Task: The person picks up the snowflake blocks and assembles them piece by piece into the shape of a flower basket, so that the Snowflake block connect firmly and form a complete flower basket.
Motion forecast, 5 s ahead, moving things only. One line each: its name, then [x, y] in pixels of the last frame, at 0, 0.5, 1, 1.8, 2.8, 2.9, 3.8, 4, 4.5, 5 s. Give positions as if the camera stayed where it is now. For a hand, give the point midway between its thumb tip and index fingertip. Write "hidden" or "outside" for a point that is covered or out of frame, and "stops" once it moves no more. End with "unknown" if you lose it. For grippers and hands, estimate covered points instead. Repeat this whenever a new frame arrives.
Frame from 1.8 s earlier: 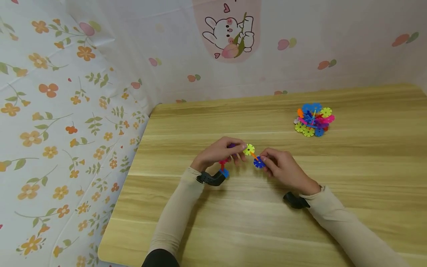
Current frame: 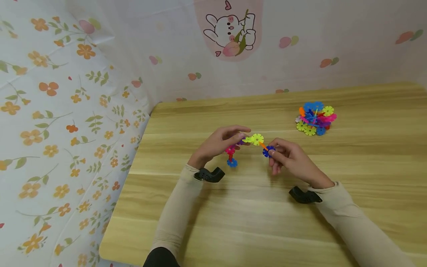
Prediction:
arched chain of snowflake blocks (basket handle): [244, 139] [249, 131] [250, 131] [252, 129] [250, 129] [250, 128] [254, 118] stops
multicolored snowflake block basket body: [315, 119] [315, 119] [315, 119] [315, 119] [315, 119] [315, 119] [315, 119] [315, 119] [315, 119] [310, 133]
left hand: [249, 134] [241, 139] [240, 138] [243, 136] [240, 133] [239, 133] [236, 132] [238, 125] [300, 113] [299, 130]
right hand: [270, 153] [275, 150] [275, 152] [275, 152] [273, 149] [273, 147] [275, 131] [283, 126] [331, 110] [320, 130]

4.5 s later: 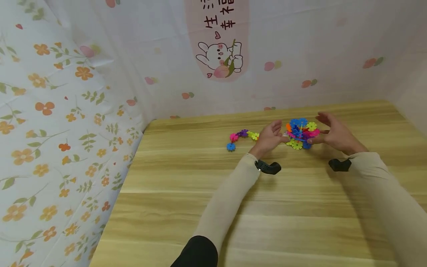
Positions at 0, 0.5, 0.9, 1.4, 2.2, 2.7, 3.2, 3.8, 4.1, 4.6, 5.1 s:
arched chain of snowflake blocks (basket handle): [244, 134] [244, 134] [244, 134] [244, 134] [246, 129] [245, 140] [245, 142] [243, 146] [242, 147] [245, 144] [238, 147]
multicolored snowflake block basket body: [302, 133] [297, 147] [261, 165] [248, 165] [241, 165] stops
left hand: [287, 128] [287, 145] [251, 162] [235, 159] [233, 145] [231, 156] [230, 159] [228, 164] [229, 167] [228, 152] [221, 157]
right hand: [314, 125] [306, 144] [272, 163] [266, 160] [266, 147] [270, 151] [269, 152] [266, 154] [265, 155] [269, 161] [263, 161]

